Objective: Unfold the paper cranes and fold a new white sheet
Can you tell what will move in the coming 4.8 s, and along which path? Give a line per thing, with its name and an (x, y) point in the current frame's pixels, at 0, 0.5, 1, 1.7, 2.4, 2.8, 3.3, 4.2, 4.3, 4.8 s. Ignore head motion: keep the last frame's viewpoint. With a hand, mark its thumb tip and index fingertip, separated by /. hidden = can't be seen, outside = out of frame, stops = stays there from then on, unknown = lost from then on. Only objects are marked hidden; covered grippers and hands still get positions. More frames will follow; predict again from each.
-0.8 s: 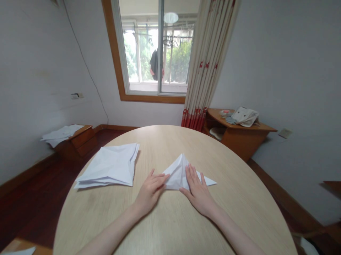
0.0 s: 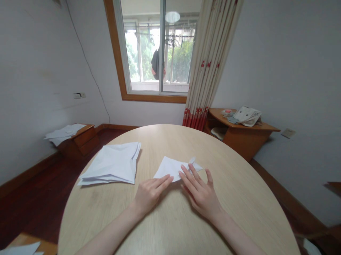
white paper sheet: (175, 169) (177, 172) (178, 171) (175, 173) (176, 177) (175, 178) (174, 180) stops
left hand: (162, 184)/(174, 177) (164, 188)/(176, 184) (170, 198)/(174, 180) (162, 178)/(160, 172) (157, 175)/(157, 179) (164, 180)/(159, 173) (168, 183)/(168, 171) (169, 190)/(171, 179) (170, 191)/(172, 179) (171, 194)/(174, 180)
right hand: (187, 185)/(177, 172) (191, 185)/(180, 182) (192, 182)/(188, 184) (196, 179)/(194, 184) (194, 175)/(195, 182) (194, 174)/(194, 180) (184, 184)/(179, 177) (177, 190)/(174, 178) (177, 190)/(173, 177) (178, 193)/(175, 178)

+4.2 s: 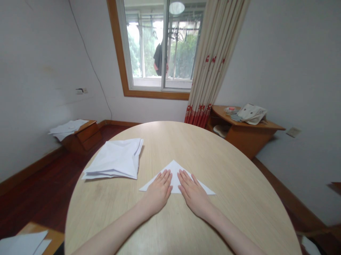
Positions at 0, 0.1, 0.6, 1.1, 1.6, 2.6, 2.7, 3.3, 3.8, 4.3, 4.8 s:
white paper sheet: (175, 178) (175, 179) (176, 178) (177, 178) (177, 178) (177, 173) (177, 171) (177, 167) (175, 171) (176, 173) (177, 170)
left hand: (171, 186)/(173, 176) (172, 186)/(174, 175) (173, 190)/(176, 176) (169, 189)/(173, 176) (167, 188)/(168, 168) (165, 181)/(165, 159) (165, 180)/(165, 159) (164, 176)/(167, 163) (166, 174)/(170, 174) (169, 185)/(171, 174) (164, 177)/(169, 176)
right hand: (178, 186)/(176, 174) (178, 186)/(175, 174) (179, 189)/(177, 174) (183, 190)/(186, 170) (183, 189)/(188, 170) (189, 178)/(188, 164) (191, 177)/(189, 164) (192, 179)/(186, 178) (182, 189)/(176, 184) (182, 195)/(175, 182) (184, 196)/(176, 185)

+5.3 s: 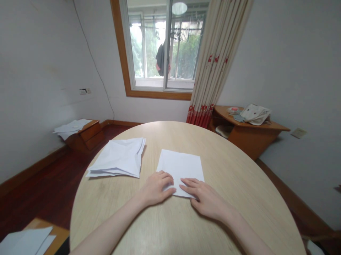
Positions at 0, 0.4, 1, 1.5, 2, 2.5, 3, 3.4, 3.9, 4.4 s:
left hand: (175, 190)/(175, 187) (177, 193)/(176, 192) (172, 181)/(171, 183) (172, 182)/(168, 186) (174, 183)/(169, 189) (174, 184)/(168, 189) (176, 188)/(173, 193) (177, 190)/(175, 195) (180, 198)/(179, 194) (180, 199)/(186, 191)
right hand: (194, 198)/(178, 186) (201, 203)/(179, 186) (193, 186)/(193, 195) (196, 171)/(201, 182) (199, 171)/(202, 181) (200, 168)/(203, 175) (203, 170)/(200, 165) (190, 178)/(186, 171) (190, 179)/(185, 167) (188, 179)/(190, 161)

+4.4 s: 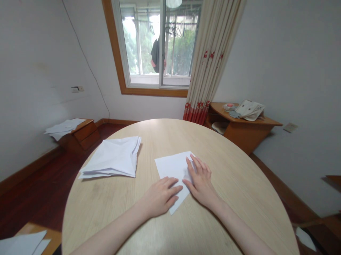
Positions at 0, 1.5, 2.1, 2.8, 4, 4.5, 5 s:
white paper sheet: (176, 174) (169, 171) (167, 169) (168, 170) (168, 170) (168, 170) (168, 167)
left hand: (177, 197)/(184, 189) (175, 195)/(178, 184) (167, 189)/(177, 184) (168, 188)/(177, 185) (169, 188)/(177, 184) (169, 188)/(177, 184) (176, 192)/(173, 184)
right hand: (185, 176)/(187, 158) (185, 177)/(189, 158) (184, 177)/(188, 181) (183, 188)/(185, 195) (188, 212)/(192, 218) (185, 212)/(193, 214) (183, 182)/(184, 190)

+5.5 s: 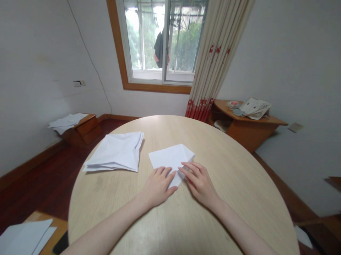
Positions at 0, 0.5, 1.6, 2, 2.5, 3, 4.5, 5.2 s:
white paper sheet: (172, 162) (173, 163) (174, 164) (173, 163) (173, 170) (170, 185) (163, 205) (162, 213)
left hand: (176, 187)/(176, 173) (175, 187)/(179, 176) (172, 188)/(180, 185) (173, 177)/(172, 179) (170, 172)/(166, 182) (175, 189)/(176, 187) (175, 197)/(181, 196) (179, 196)/(175, 201)
right hand: (189, 176)/(178, 169) (192, 177)/(179, 172) (190, 179)/(183, 179) (190, 175)/(191, 181) (191, 172)/(193, 179) (188, 178)/(190, 184) (184, 187)/(185, 193) (183, 184)/(183, 188)

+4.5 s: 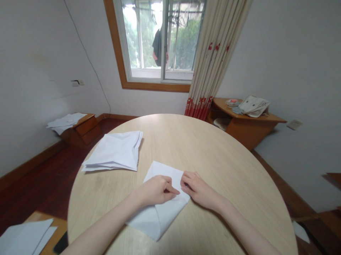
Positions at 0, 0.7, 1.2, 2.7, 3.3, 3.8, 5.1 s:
white paper sheet: (163, 203) (161, 211) stops
left hand: (174, 195)/(180, 194) (178, 194)/(174, 199) (177, 192)/(172, 199) stops
right hand: (183, 186)/(184, 191) (182, 183)/(182, 186) (182, 179)/(178, 175) (188, 182)/(195, 192) (188, 181)/(196, 190) (188, 179)/(194, 189) (185, 173)/(185, 174)

